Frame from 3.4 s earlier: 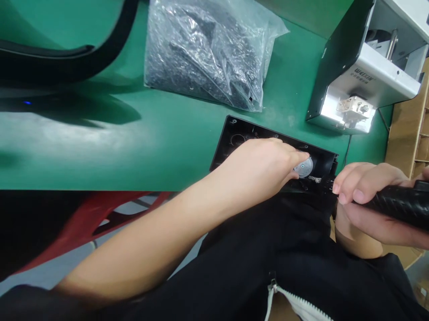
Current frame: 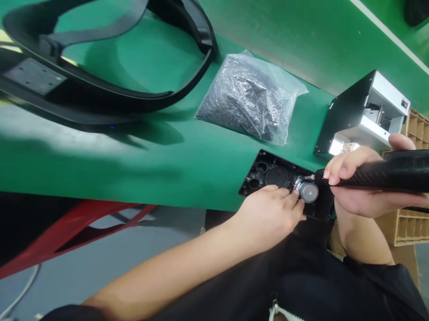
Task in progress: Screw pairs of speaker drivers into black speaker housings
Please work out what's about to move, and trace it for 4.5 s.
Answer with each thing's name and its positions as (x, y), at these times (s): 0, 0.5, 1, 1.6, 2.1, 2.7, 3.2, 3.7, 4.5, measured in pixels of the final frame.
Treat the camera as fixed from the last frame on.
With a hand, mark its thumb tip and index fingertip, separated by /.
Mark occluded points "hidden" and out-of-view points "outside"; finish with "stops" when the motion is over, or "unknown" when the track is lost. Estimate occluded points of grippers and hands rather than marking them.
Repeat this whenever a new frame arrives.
black electric screwdriver: (382, 174) (378, 180) (374, 206) (383, 198) outside outside outside outside (380, 218)
black speaker housing: (287, 185) (287, 185) (289, 183) (287, 182) (298, 185) (301, 185) (303, 185) (305, 186) (302, 185)
left hand: (303, 215)/(297, 205) (305, 214)/(297, 206) (302, 205)/(296, 210) (297, 205)/(295, 206) (301, 206)/(308, 202) (312, 205)/(308, 200) (310, 206)/(309, 202) (284, 202)/(287, 193) (290, 203)/(288, 199)
right hand: outside/(397, 141) outside/(384, 154) (369, 230)/(352, 179) (401, 250)/(358, 164) outside outside outside unknown

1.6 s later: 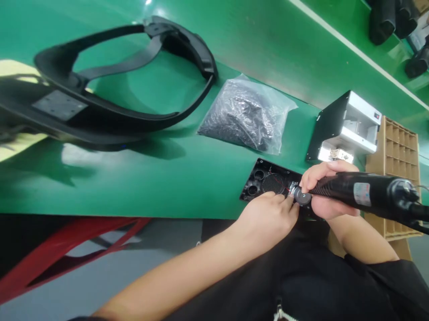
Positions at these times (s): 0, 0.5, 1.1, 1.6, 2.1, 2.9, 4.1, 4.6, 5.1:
black electric screwdriver: (359, 191) (420, 148) (413, 149) (419, 148) (414, 194) (359, 208) (364, 249) (417, 208) (384, 138)
black speaker housing: (283, 188) (292, 190) (294, 190) (295, 190) (298, 190) (296, 189) (297, 192) (302, 193) (290, 181)
left hand: (293, 209)/(291, 210) (297, 209)/(303, 206) (306, 207)/(302, 203) (304, 208)/(303, 205) (281, 206)/(283, 196) (286, 206)/(284, 203) (289, 209)/(281, 205) (284, 208)/(282, 207) (289, 179)/(285, 184)
right hand: (373, 230)/(337, 166) outside outside/(423, 127) outside/(428, 118) outside (375, 229)/(370, 185) (321, 222)/(327, 226) outside (367, 146)/(374, 135)

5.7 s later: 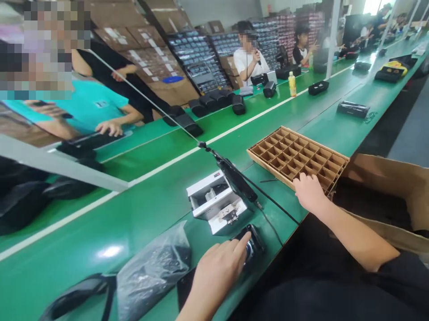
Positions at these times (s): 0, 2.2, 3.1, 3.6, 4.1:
black speaker housing: (228, 263) (231, 275) stops
left hand: (236, 246)/(246, 238) (229, 311)/(193, 312) outside outside outside

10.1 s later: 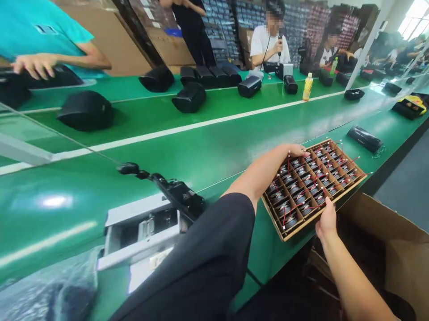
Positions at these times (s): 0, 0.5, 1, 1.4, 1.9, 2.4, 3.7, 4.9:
cardboard tray of speaker drivers: (312, 185) (313, 184) (283, 200) stops
round speaker driver with red wire: hidden hidden hidden (303, 209) (290, 218) hidden outside outside
left hand: (311, 157)/(309, 155) (298, 163)/(296, 151) outside outside outside outside outside outside
right hand: (321, 194)/(320, 193) (328, 201)/(330, 197) (287, 198)/(288, 191) (289, 204)/(297, 200) (288, 214)/(296, 206) unknown

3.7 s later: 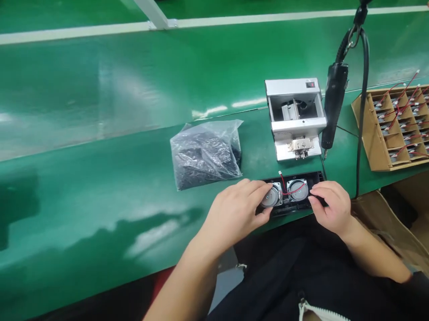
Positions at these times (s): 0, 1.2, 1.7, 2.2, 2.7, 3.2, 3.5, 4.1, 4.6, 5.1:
black electric screwdriver: (334, 103) (334, 103) (334, 103) (334, 103) (341, 115) (388, 98) (334, 95) (325, 103) (326, 107) (323, 203)
black speaker housing: (285, 195) (286, 196) (287, 196) (286, 195) (289, 196) (294, 191) (294, 190) (293, 190) (290, 190) (294, 189)
left hand: (264, 202)/(270, 189) (268, 201)/(273, 189) (269, 203)/(276, 189) (268, 202)/(272, 188) (264, 215)/(266, 190) (278, 208)/(279, 196) (283, 208)/(280, 198) (283, 208)/(280, 198) (277, 208)/(278, 194) (277, 196)/(282, 189)
right hand: (312, 197)/(310, 196) (311, 193)/(309, 194) (311, 194)/(310, 196) (332, 173)/(334, 160) (337, 116)/(337, 109) outside/(381, 58) (369, 112)/(323, 81) (359, 109)/(319, 87) (366, 127)/(327, 67) (384, 219)/(342, 160)

